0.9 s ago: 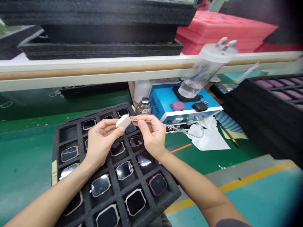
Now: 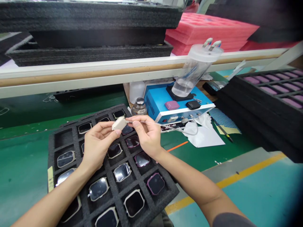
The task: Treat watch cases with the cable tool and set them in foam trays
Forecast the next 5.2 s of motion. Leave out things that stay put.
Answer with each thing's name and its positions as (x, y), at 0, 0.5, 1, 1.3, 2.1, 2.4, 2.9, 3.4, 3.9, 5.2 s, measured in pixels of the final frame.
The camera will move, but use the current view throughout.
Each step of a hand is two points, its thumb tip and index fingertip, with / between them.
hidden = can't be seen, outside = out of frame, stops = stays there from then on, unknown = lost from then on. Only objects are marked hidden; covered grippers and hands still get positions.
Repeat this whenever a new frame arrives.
cream watch case: (119, 124) (119, 125) (120, 124) (120, 124) (81, 131) (39, 158) outside (121, 138) (122, 139) (109, 131)
metal-tipped cable tool: (137, 122) (137, 122) (137, 122) (137, 122) (145, 126) (143, 138) (143, 137) (141, 139) (141, 137) (137, 149)
black foam tray of watch cases: (110, 170) (110, 170) (110, 170) (110, 170) (110, 170) (107, 171) (86, 185) stops
left hand: (124, 130)/(117, 124) (124, 131)/(117, 124) (124, 130)/(117, 124) (124, 130)/(117, 125) (83, 138)/(78, 130) (43, 165)/(35, 160) (2, 170)/outside (127, 144)/(124, 134) (127, 144)/(124, 136) (113, 134)/(110, 128)
right hand: (134, 122)/(131, 121) (133, 122)/(130, 121) (133, 122)/(131, 121) (133, 121)/(131, 121) (143, 129)/(138, 125) (143, 142)/(137, 137) (146, 139)/(141, 132) (127, 138)/(122, 139) (130, 140)/(124, 139) (136, 151)/(134, 156)

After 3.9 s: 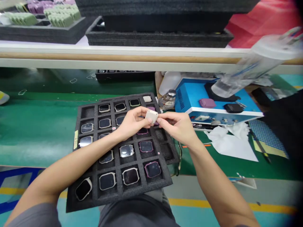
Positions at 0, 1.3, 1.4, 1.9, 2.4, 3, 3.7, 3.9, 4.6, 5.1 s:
cream watch case: (151, 117) (141, 108) (141, 108) (136, 107) (126, 109) (126, 110) (131, 109) (123, 114) (132, 119) (137, 119)
cream watch case: (147, 98) (147, 98) (147, 98) (146, 97) (150, 97) (142, 109) (146, 109) (137, 116) (139, 123) hidden
metal-tipped cable tool: (167, 121) (159, 131) (158, 131) (158, 128) (158, 128) (158, 128) (158, 128) (158, 128) hidden hidden
left hand: (157, 121)/(153, 115) (144, 111)/(142, 107) (144, 111)/(142, 107) (142, 109)/(138, 106) (143, 109)/(131, 110) (145, 112)/(132, 111) (149, 115)/(136, 111) (140, 121)/(129, 116) (134, 104)/(134, 119) (142, 110)/(138, 118)
right hand: (158, 120)/(152, 118) (159, 131)/(155, 135) (160, 131)/(158, 136) (149, 100)/(145, 98) (150, 95)/(146, 95) (147, 109)/(145, 110) (153, 113)/(151, 115) (156, 114)/(154, 115) (145, 125)/(144, 127) (145, 124)/(143, 126)

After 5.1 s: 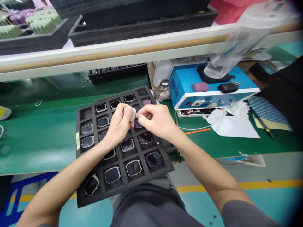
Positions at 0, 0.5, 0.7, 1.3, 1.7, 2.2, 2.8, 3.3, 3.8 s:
cream watch case: (131, 113) (138, 115) (142, 113) (129, 100) (139, 98) (143, 100) (146, 102) stops
metal-tipped cable tool: hidden hidden (153, 122) (182, 102) (156, 93) (158, 104) stops
left hand: (134, 104)/(132, 113) (141, 107)/(138, 115) (146, 101)/(141, 111) (132, 102)/(131, 99) (145, 100)/(138, 95) (147, 104)/(143, 97) (150, 106)/(147, 100) stops
right hand: (139, 117)/(138, 120) (134, 117)/(142, 110) (153, 113)/(156, 112) (210, 107)/(203, 106) (158, 96)/(157, 94) (162, 104)/(160, 102) stops

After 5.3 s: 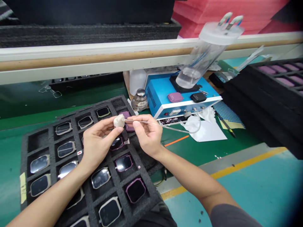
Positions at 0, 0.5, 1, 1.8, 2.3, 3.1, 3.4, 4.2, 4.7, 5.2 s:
cream watch case: (119, 121) (119, 121) (119, 121) (119, 122) (102, 122) (116, 125) (112, 125) (110, 133) stops
metal-tipped cable tool: (136, 121) (135, 121) (135, 121) (136, 123) (132, 118) (149, 136) (149, 136) hidden hidden hidden
orange stick: (177, 141) (177, 141) (177, 141) (177, 141) (177, 141) (176, 144) (178, 147) (155, 143) (147, 143) (147, 143)
left hand: (125, 127)/(120, 117) (125, 127)/(120, 117) (125, 127)/(120, 117) (125, 129)/(120, 118) (113, 122)/(107, 113) (109, 121)/(124, 118) (104, 119)/(122, 120) (105, 126)/(119, 128) (106, 127)/(119, 128) (107, 128)/(120, 130)
right hand: (134, 123)/(132, 120) (134, 123)/(132, 120) (134, 123)/(132, 120) (134, 124)/(133, 121) (135, 116)/(128, 117) (179, 143)/(176, 142) (182, 146)/(183, 150) (134, 138)/(129, 137) (127, 137)/(122, 137) (126, 137)/(121, 138)

